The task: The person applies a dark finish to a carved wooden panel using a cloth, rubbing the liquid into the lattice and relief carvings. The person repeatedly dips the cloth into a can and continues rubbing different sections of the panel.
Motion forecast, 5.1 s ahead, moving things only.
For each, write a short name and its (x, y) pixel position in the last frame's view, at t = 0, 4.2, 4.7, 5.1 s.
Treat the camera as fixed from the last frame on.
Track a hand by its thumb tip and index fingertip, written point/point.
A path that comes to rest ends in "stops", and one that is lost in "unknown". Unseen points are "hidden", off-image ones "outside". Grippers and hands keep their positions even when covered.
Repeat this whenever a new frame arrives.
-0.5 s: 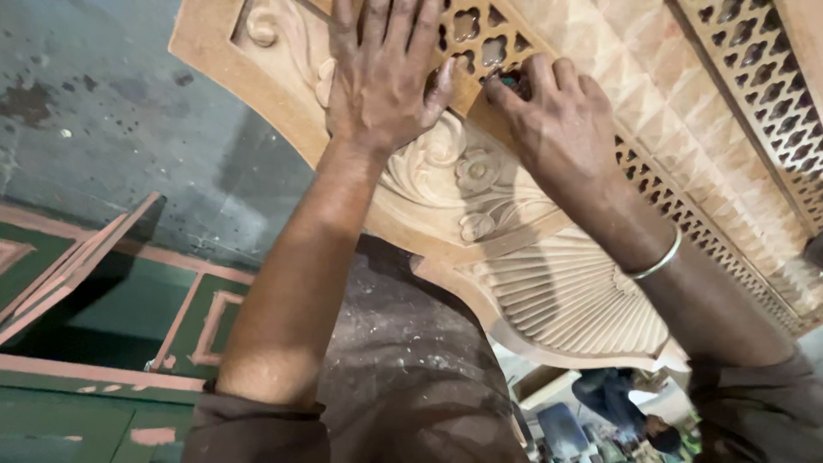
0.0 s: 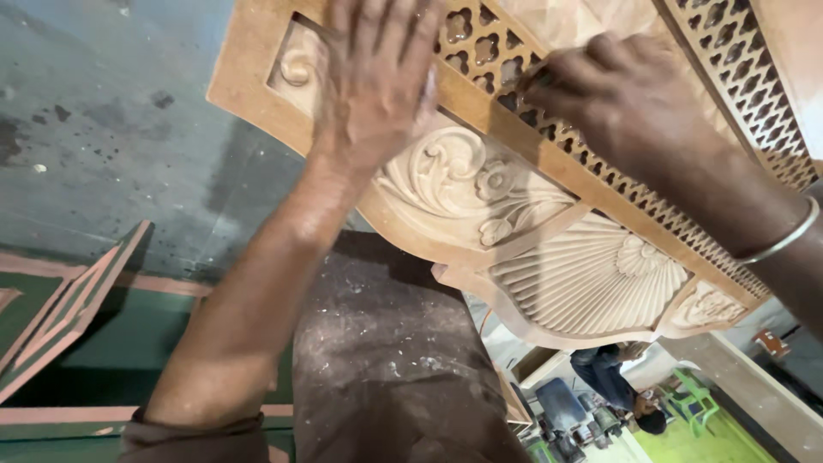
brown stained patterned cloth: (534, 77) (463, 40) (480, 25) (529, 34)
right hand: (582, 103)/(527, 86) (465, 42)/(465, 31) (477, 51)/(470, 37) (508, 47)/(494, 31)

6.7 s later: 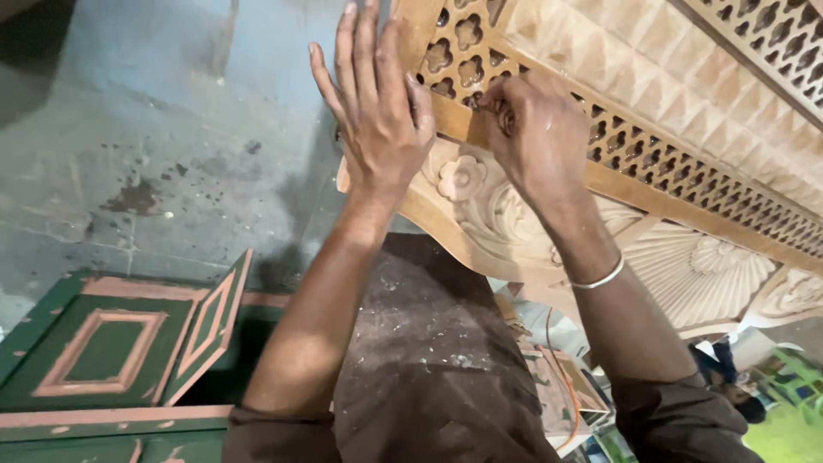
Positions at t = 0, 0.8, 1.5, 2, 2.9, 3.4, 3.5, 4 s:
brown stained patterned cloth: (502, 113) (586, 136) (664, 182) (595, 115) outside (647, 213) (700, 229) (615, 115)
left hand: (407, 74)/(390, 13) (405, 72)/(395, 16) (412, 64)/(405, 3) (400, 67)/(406, 5) (401, 59)/(383, 5) (406, 43)/outside (413, 44)/outside (558, 174)/(547, 125)
right hand: (478, 103)/(487, 97) (571, 156)/(566, 122) (649, 193)/(674, 155) (605, 147)/(608, 102) (487, 37)/outside (639, 230)/(649, 207) (680, 242)/(693, 222) (593, 145)/(600, 103)

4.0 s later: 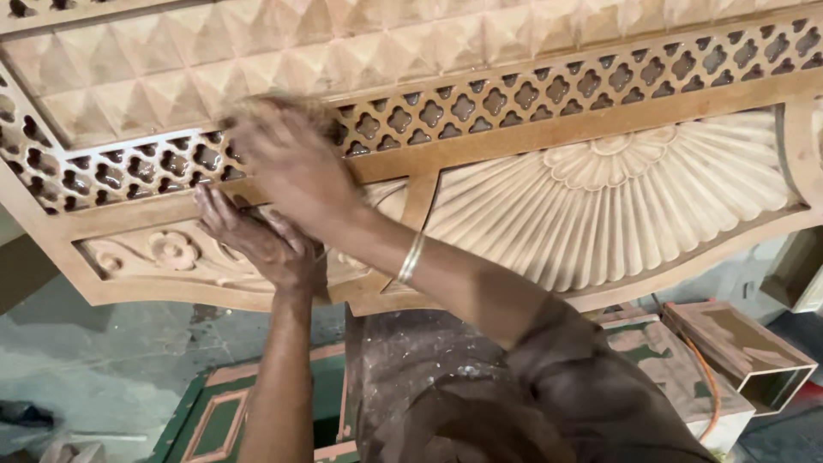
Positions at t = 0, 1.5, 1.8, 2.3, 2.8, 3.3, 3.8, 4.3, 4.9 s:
brown stained patterned cloth: (285, 116) (723, 25) outside (604, 44) (619, 82) (638, 131) (477, 419) (350, 332) (100, 208)
left hand: (274, 207)/(216, 187) (454, 153)/(435, 114) (456, 153)/(436, 111) (473, 152)/(442, 114) (471, 149)/(449, 111) (496, 149)/(479, 92) outside outside outside
right hand: (293, 154)/(250, 126) (741, 65)/(722, 47) outside (624, 83)/(607, 36) unknown

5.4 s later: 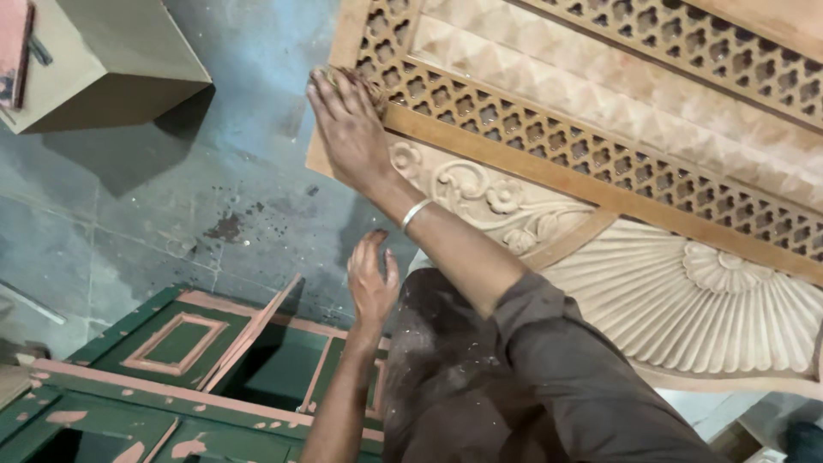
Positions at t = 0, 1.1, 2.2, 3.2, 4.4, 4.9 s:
brown stained patterned cloth: (354, 90) hidden (401, 240) (503, 174) (417, 71) (587, 169)
left hand: (387, 252)/(383, 233) (356, 306)/(352, 294) (380, 279)/(376, 267) (392, 284)/(392, 273) (355, 305)/(353, 295) (359, 304)/(357, 294)

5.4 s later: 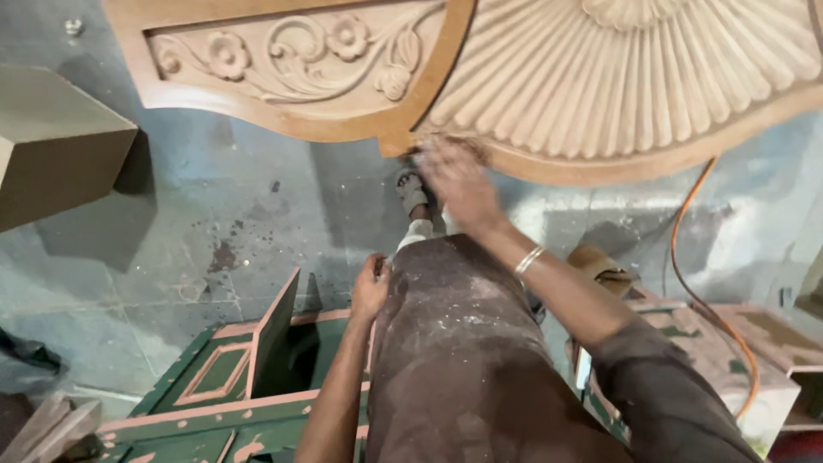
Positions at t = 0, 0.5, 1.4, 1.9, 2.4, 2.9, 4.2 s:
brown stained patterned cloth: (444, 149) (439, 149) (706, 142) (750, 118) (714, 31) (813, 95) outside
left hand: (385, 267)/(381, 258) (401, 274)/(398, 266) (470, 223)/(470, 213) (621, 82)/(629, 44) (615, 83)/(623, 42) (623, 78)/(624, 36) (757, 80)/(775, 27)
right hand: (449, 178)/(425, 155) (433, 183)/(421, 159) (684, 165)/(695, 137) (729, 146)/(741, 117) (689, 49)/(704, 10) (791, 106)/(809, 77) outside

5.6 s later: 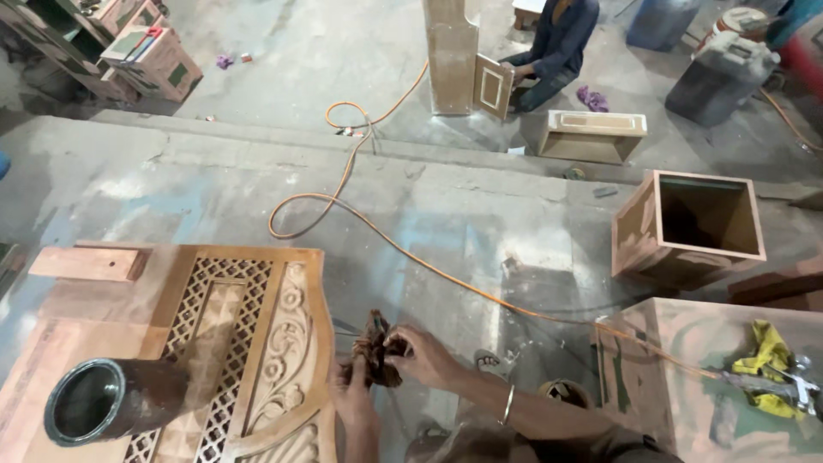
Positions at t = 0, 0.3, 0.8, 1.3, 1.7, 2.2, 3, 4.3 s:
brown stained patterned cloth: (374, 352) (387, 323) (406, 304) (407, 266) (404, 289) (420, 315) (491, 266) (453, 105)
left hand: (359, 359)/(358, 361) (359, 325)/(357, 328) (377, 307)/(376, 306) (383, 308)/(364, 296) (393, 298)/(390, 295) (375, 326)/(376, 324) (460, 266)/(461, 261) (260, 219)/(262, 223)
right hand: (394, 359)/(394, 343) (419, 319)/(420, 310) (427, 298)/(427, 288) (411, 242)/(406, 242) (410, 295)/(407, 259) (445, 283)/(442, 276) (519, 251)/(522, 233) (567, 1)/outside

